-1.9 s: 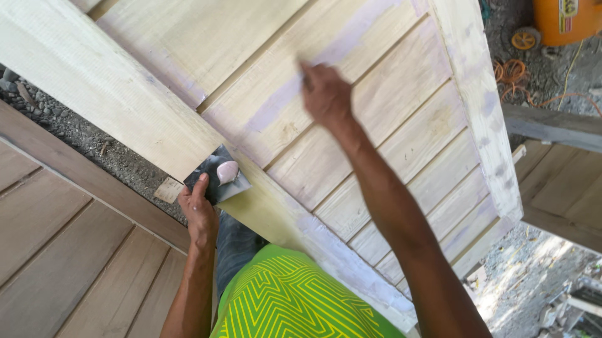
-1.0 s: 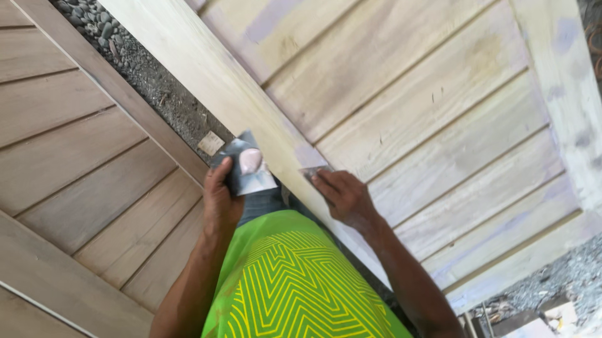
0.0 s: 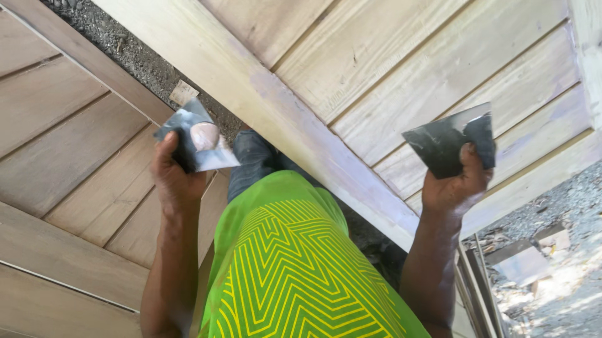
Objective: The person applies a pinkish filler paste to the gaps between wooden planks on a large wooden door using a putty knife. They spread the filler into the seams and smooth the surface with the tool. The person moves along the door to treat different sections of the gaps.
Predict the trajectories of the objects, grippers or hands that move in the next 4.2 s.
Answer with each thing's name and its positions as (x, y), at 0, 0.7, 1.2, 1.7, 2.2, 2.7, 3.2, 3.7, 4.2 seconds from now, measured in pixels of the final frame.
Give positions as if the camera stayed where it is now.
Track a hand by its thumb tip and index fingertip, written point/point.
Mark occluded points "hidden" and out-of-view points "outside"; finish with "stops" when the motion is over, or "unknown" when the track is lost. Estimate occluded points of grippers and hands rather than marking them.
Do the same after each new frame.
metal scraper with blob of pink filler: (197, 138) (339, 133) (319, 100) (192, 45) (185, 42) (176, 48) (180, 40) (185, 38) (187, 38)
plain metal putty scraper: (451, 141) (378, 156) (355, 152) (344, 116) (327, 121) (349, 124) (346, 134) (348, 146) (355, 150)
left hand: (170, 136)/(179, 124) (338, 119)/(338, 125) (307, 93)/(311, 96) (176, 48)/(173, 35) (170, 39)/(176, 31) (162, 45)/(158, 44) (161, 34)/(164, 40) (164, 29)/(170, 35) (166, 29)/(165, 36)
right hand: (462, 150)/(472, 131) (367, 171)/(365, 161) (352, 169)/(350, 151) (345, 121)/(337, 112) (329, 129)/(324, 118) (351, 127)/(349, 121) (346, 138)/(342, 129) (350, 148)/(347, 136) (355, 156)/(350, 146)

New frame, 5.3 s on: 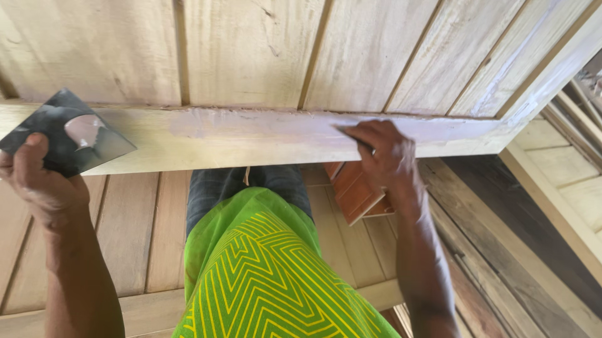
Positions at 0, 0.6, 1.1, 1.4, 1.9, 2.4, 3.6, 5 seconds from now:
metal scraper with blob of pink filler: (67, 135) (108, 138) (210, 144) (240, 148) (288, 97) (358, 65) (295, 31) (299, 28)
plain metal putty scraper: (354, 135) (344, 121) (351, 114) (354, 129) (385, 118) (406, 97) (371, 113) (395, 116)
left hand: (39, 147)/(51, 138) (77, 150)/(93, 143) (182, 144)/(188, 143) (218, 144)/(226, 140) (276, 87)/(280, 97) (356, 54)/(358, 57) (281, 9)/(272, 51) (290, 5)/(279, 46)
right hand: (356, 143)/(347, 132) (352, 139)/(340, 118) (361, 117)/(347, 108) (366, 128)/(351, 121) (388, 118)/(377, 109) (395, 109)/(394, 98) (379, 121)/(366, 108) (399, 121)/(388, 111)

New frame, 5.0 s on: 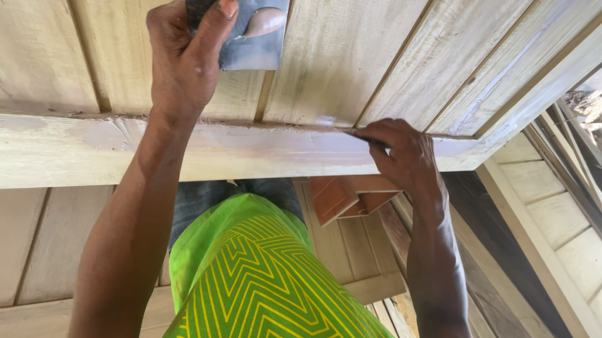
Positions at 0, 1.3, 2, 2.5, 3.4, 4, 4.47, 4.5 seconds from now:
metal scraper with blob of pink filler: (245, 30) (242, 37) (244, 35) (243, 40) (236, 29) (268, 38) (451, 137) (460, 137)
plain metal putty scraper: (365, 138) (307, 137) (307, 125) (298, 119) (315, 174) (427, 165) (513, 185) (516, 181)
left hand: outside/(220, 49) (228, 6)/(224, 42) (232, 13)/(231, 51) (235, 8)/(236, 38) (216, 0)/outside (336, 9)/(334, 8) (467, 124)/(447, 125) (475, 127)/(455, 128)
right hand: (370, 144)/(359, 131) (319, 143)/(308, 129) (327, 128)/(310, 117) (316, 125)/(301, 115) (301, 199)/(305, 171) (419, 170)/(426, 152) (495, 197)/(512, 187) (493, 195)/(510, 184)

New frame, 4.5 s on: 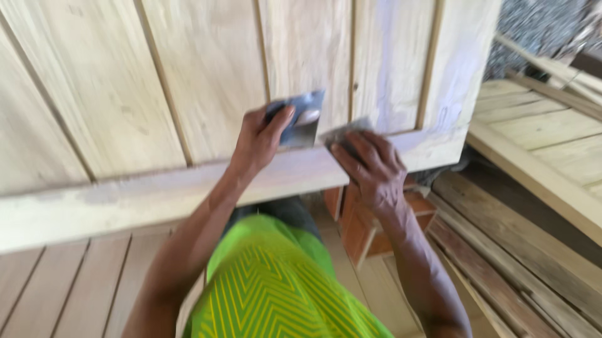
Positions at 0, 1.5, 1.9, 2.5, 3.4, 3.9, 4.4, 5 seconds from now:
metal scraper with blob of pink filler: (295, 119) (224, 58) (230, 56) (232, 53) (229, 55) (229, 61) (236, 68) (242, 74)
plain metal putty scraper: (348, 139) (298, 123) (285, 129) (294, 124) (284, 130) (282, 142) (282, 135) (292, 158)
left hand: (292, 108)/(295, 114) (213, 49)/(220, 62) (218, 48)/(224, 71) (223, 46)/(225, 64) (220, 47)/(224, 48) (220, 49)/(222, 51) unknown
right hand: (344, 157)/(334, 141) (303, 122)/(296, 120) (297, 130)/(286, 127) (300, 125)/(287, 121) (297, 127)/(287, 126) (292, 147)/(278, 137) (293, 135)/(282, 133) (296, 170)/(283, 156)

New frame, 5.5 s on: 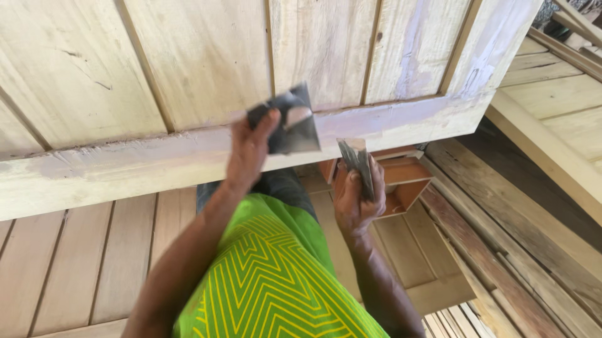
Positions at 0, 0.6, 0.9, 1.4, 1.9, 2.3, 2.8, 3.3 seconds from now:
metal scraper with blob of pink filler: (287, 121) (252, 48) (302, 50) (356, 58) outside outside outside outside
plain metal putty scraper: (357, 166) (415, 143) (409, 115) (391, 74) (386, 101) (376, 94) (369, 90) (352, 105)
left hand: (275, 111)/(284, 114) (242, 39)/(240, 65) (293, 44)/(299, 54) (357, 48)/(361, 51) outside outside outside outside
right hand: (350, 171)/(359, 152) (416, 150)/(421, 136) (410, 116)/(412, 106) (374, 91)/(374, 80) (391, 110)/(379, 97) (386, 97)/(370, 89) (380, 94)/(361, 89) (360, 118)/(342, 104)

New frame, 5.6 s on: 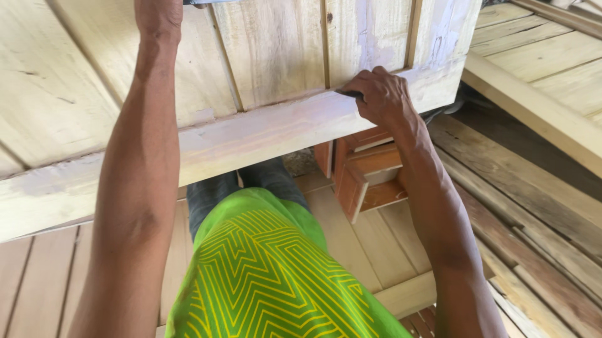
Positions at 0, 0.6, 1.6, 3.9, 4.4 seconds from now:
metal scraper with blob of pink filler: (209, 2) (283, 155) (278, 148) hidden hidden
plain metal putty scraper: (350, 93) (331, 177) (323, 159) (349, 114) (279, 139)
left hand: outside (272, 150)/(278, 146) (276, 135)/(274, 139) unknown
right hand: (358, 94)/(346, 89) (330, 181)/(337, 161) (326, 184)/(311, 164) (352, 121)/(347, 106) (287, 145)/(274, 129)

